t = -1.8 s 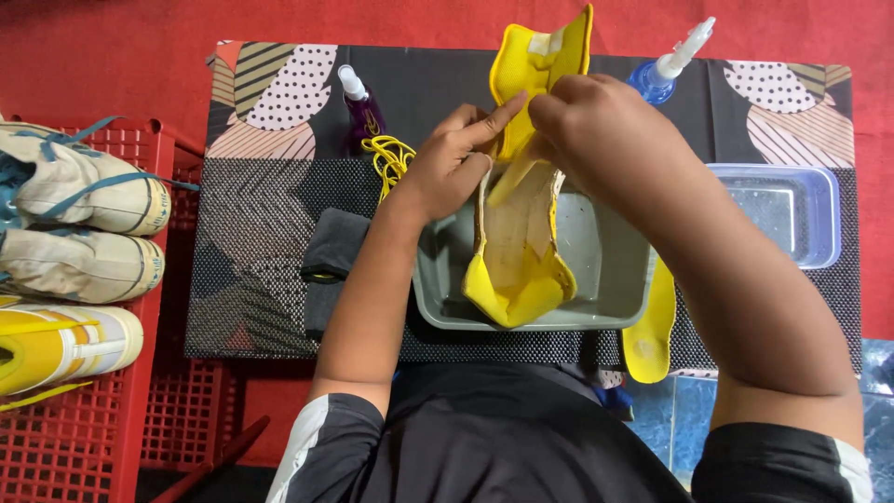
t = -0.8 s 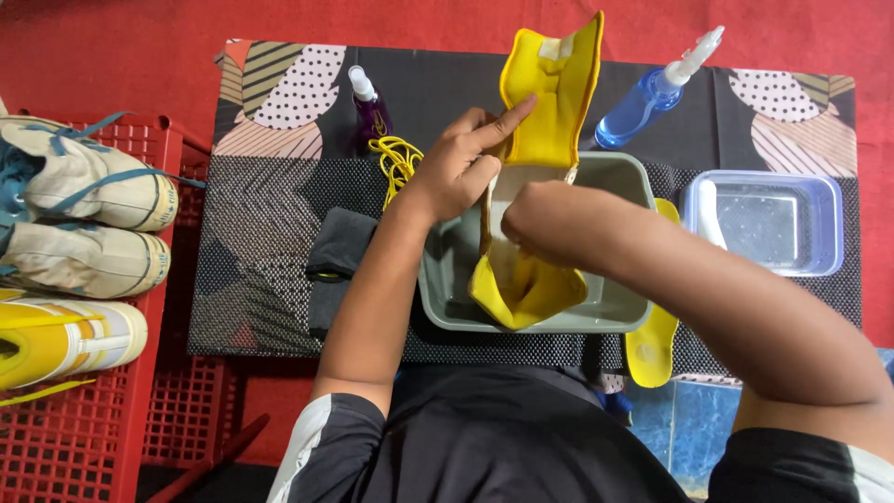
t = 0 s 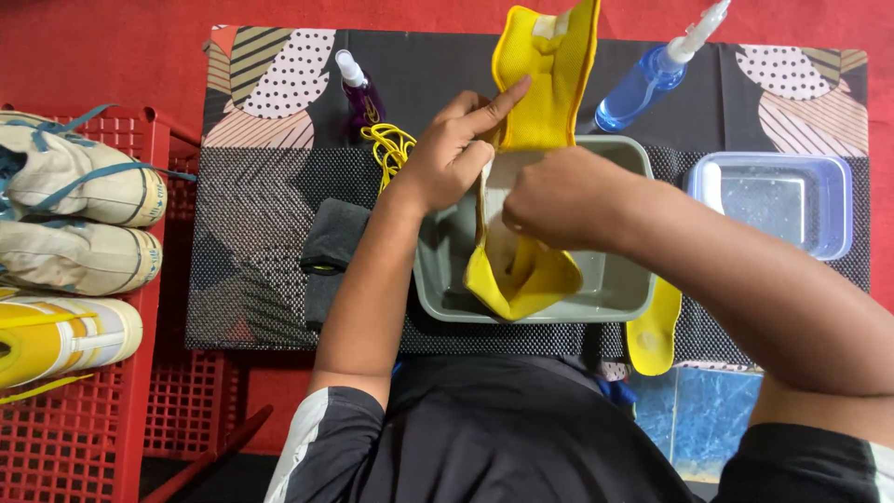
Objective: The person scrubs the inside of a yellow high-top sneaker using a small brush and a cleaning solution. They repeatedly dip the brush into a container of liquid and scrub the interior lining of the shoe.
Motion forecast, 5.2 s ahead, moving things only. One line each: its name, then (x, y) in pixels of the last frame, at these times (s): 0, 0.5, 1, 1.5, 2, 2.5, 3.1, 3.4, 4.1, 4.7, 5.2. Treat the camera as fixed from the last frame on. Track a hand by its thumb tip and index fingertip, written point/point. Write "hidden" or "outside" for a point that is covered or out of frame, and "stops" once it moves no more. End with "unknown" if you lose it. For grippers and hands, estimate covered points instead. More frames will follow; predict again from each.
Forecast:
unlaced yellow high-top sneaker: (522, 175) (521, 175) (522, 218) (523, 204) (521, 206) (524, 210) (522, 227) (526, 231) (527, 209) (523, 214) (520, 183)
small yellow brush: (521, 251) (510, 253) (520, 225) (530, 218) (528, 196) (530, 220) (520, 248) (517, 245) (515, 197) (521, 209) (512, 253)
right hand: (529, 227)/(539, 222) (519, 229)/(527, 224) (541, 197)/(535, 191) (546, 180)/(531, 175) (549, 165)/(545, 146) (548, 195)/(549, 193) (539, 187)/(534, 180) (544, 188)/(537, 184) (540, 183)/(528, 173) (549, 188)/(540, 178) (525, 220)/(517, 209)

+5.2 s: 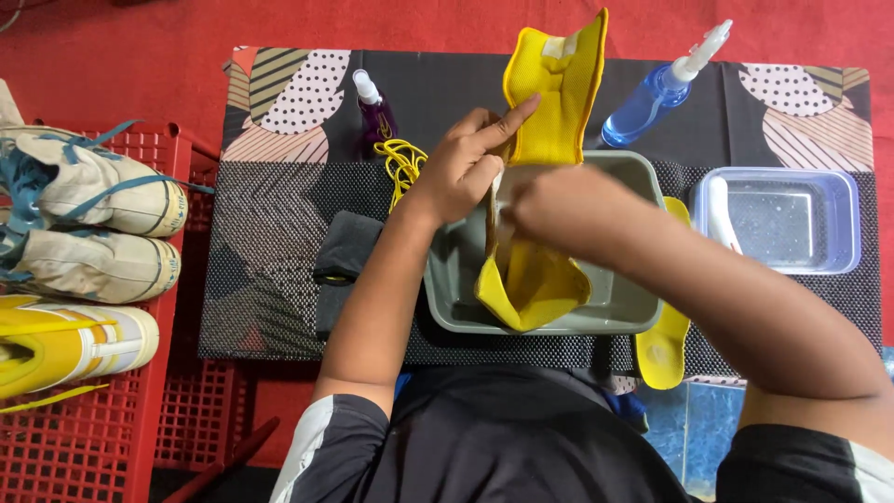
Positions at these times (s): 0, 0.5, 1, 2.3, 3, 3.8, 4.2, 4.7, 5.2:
unlaced yellow high-top sneaker: (528, 189) (528, 210) (531, 217) (529, 209) (529, 226) (529, 228) (530, 228) (528, 219) (531, 199)
small yellow brush: (520, 257) (542, 176) (528, 224) (534, 186) (512, 233) (526, 240) (519, 239) (520, 223) (539, 214)
right hand: (533, 224)/(525, 215) (577, 170)/(560, 158) (553, 178)/(544, 167) (538, 162)/(538, 132) (525, 199)/(524, 171) (516, 202)/(511, 175) (529, 193)/(522, 173) (531, 202)/(539, 186) (573, 216)/(566, 198)

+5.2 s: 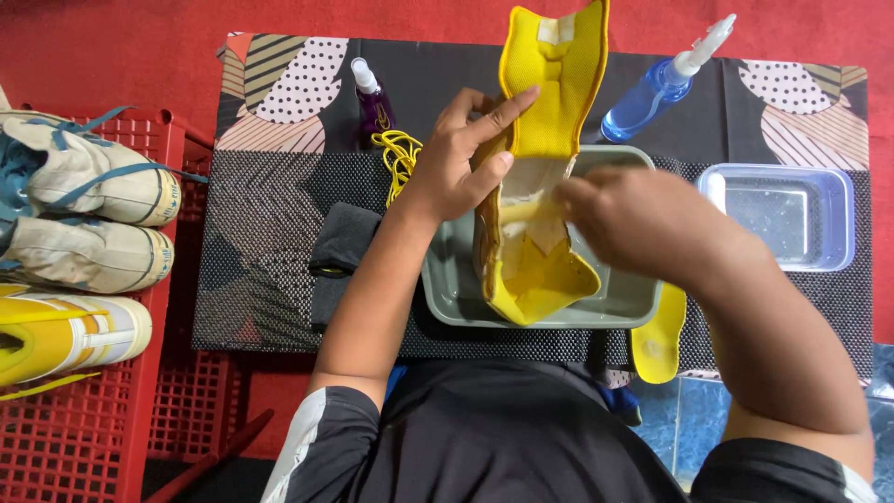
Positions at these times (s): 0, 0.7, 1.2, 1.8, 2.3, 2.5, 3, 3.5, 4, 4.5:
small yellow brush: (538, 208) (546, 213) (561, 206) (559, 208) (560, 212) (551, 218) (530, 215) (540, 218) (556, 182) hidden
left hand: (506, 161)/(531, 92) (500, 167)/(543, 128) (477, 168)/(521, 153) (492, 164)/(517, 142) (470, 199)/(566, 173) (468, 205)/(575, 171) (482, 193)/(557, 162) (515, 165)/(576, 164) (499, 165)/(584, 168) (502, 171)/(584, 167)
right hand: (573, 210)/(566, 192) (571, 244)/(574, 216) (586, 230)/(590, 211) (584, 238)/(586, 215) (590, 240)/(590, 214) (592, 241)/(578, 209) (578, 239)/(555, 214) (582, 240)/(572, 218) (586, 209)/(582, 190) (566, 230)/(554, 216)

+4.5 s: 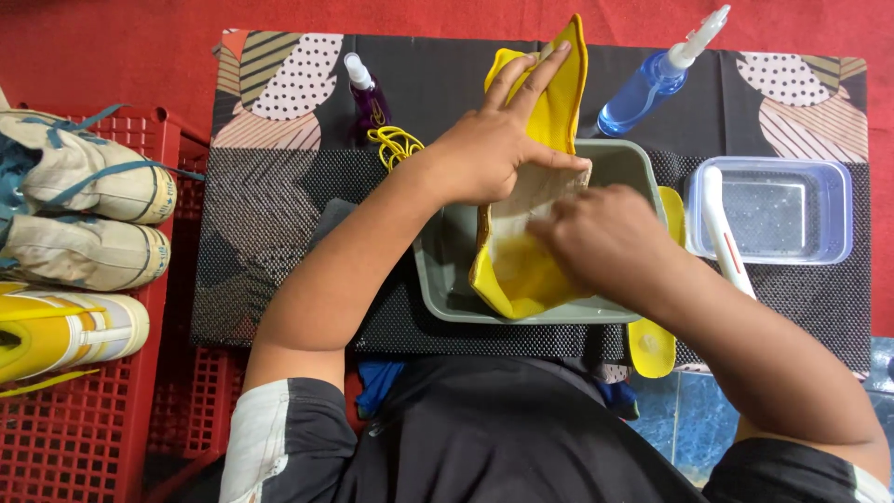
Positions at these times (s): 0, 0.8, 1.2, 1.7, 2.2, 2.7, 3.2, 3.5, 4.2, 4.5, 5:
unlaced yellow high-top sneaker: (528, 193) (520, 194) (515, 207) (518, 206) (520, 202) (514, 207) (511, 178) (518, 206) (519, 210) (518, 226) (517, 233)
small yellow brush: hidden hidden (520, 235) (516, 204) (524, 198) (519, 230) (509, 255) (524, 199) (509, 216) (499, 244) (498, 249)
left hand: (497, 169)/(580, 165) (504, 158)/(545, 135) (508, 164)/(534, 116) (499, 128)/(529, 115) (516, 147)/(530, 111) (486, 162)/(528, 101) (494, 153)/(529, 104) (498, 152)/(531, 104) (495, 152)/(529, 105) (491, 152)/(526, 104) (485, 156)/(525, 107)
right hand: (561, 229)/(550, 214) (553, 228)/(541, 217) (543, 215)/(520, 199) (537, 205)/(513, 197) (541, 188)/(520, 144) (539, 192)/(520, 180) (526, 206)/(515, 194) (562, 170)/(553, 155) (536, 200)/(530, 190) (510, 218)/(510, 197) (510, 223)/(502, 202)

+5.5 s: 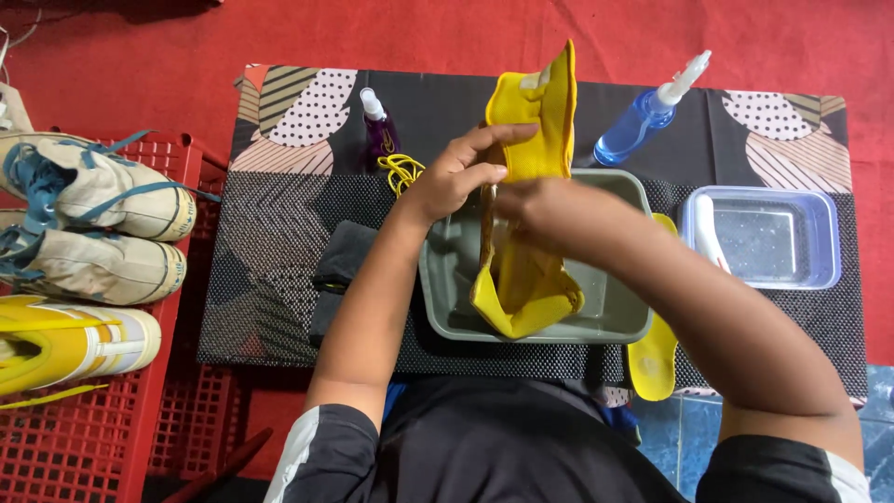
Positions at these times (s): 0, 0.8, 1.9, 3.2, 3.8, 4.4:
unlaced yellow high-top sneaker: (524, 245) (520, 229) (524, 226) (518, 223) (516, 244) (517, 220)
small yellow brush: (510, 260) (519, 251) (509, 219) (525, 223) (519, 269) (532, 203)
right hand: (518, 238)/(512, 217) (528, 222)/(513, 196) (524, 194)/(522, 180) (538, 187)/(530, 160) (525, 220)/(511, 204) (539, 180)/(529, 151)

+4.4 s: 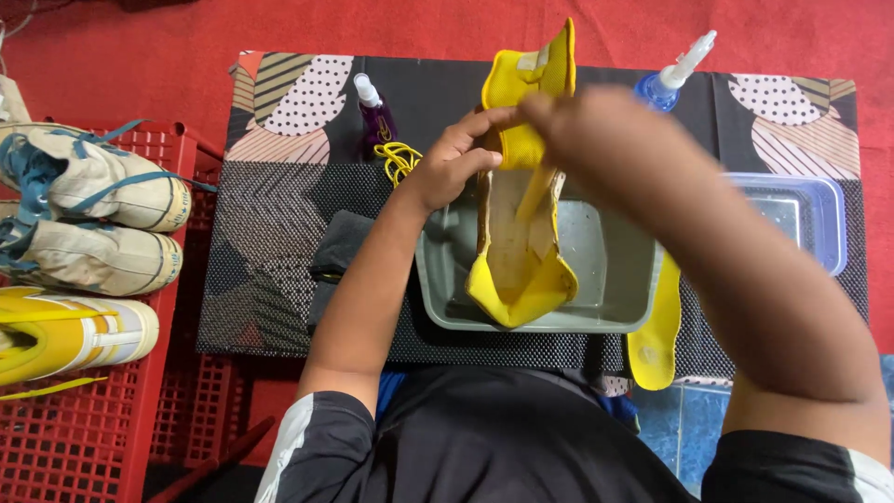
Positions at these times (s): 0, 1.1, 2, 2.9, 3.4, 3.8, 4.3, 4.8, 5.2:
unlaced yellow high-top sneaker: (520, 210) (522, 218) (524, 231) (525, 179) (523, 229) (525, 175) (524, 212) stops
small yellow brush: (535, 191) (526, 237) (519, 251) (511, 261) (509, 249) (504, 259) (512, 224) (519, 184) (518, 179)
right hand: (542, 168)/(532, 138) (538, 187)/(527, 150) (534, 188)/(522, 171) (531, 201)/(521, 187) (530, 197)/(520, 185) (515, 220)/(510, 205) (526, 193)/(519, 171) (536, 163)/(528, 127) (541, 161)/(534, 140)

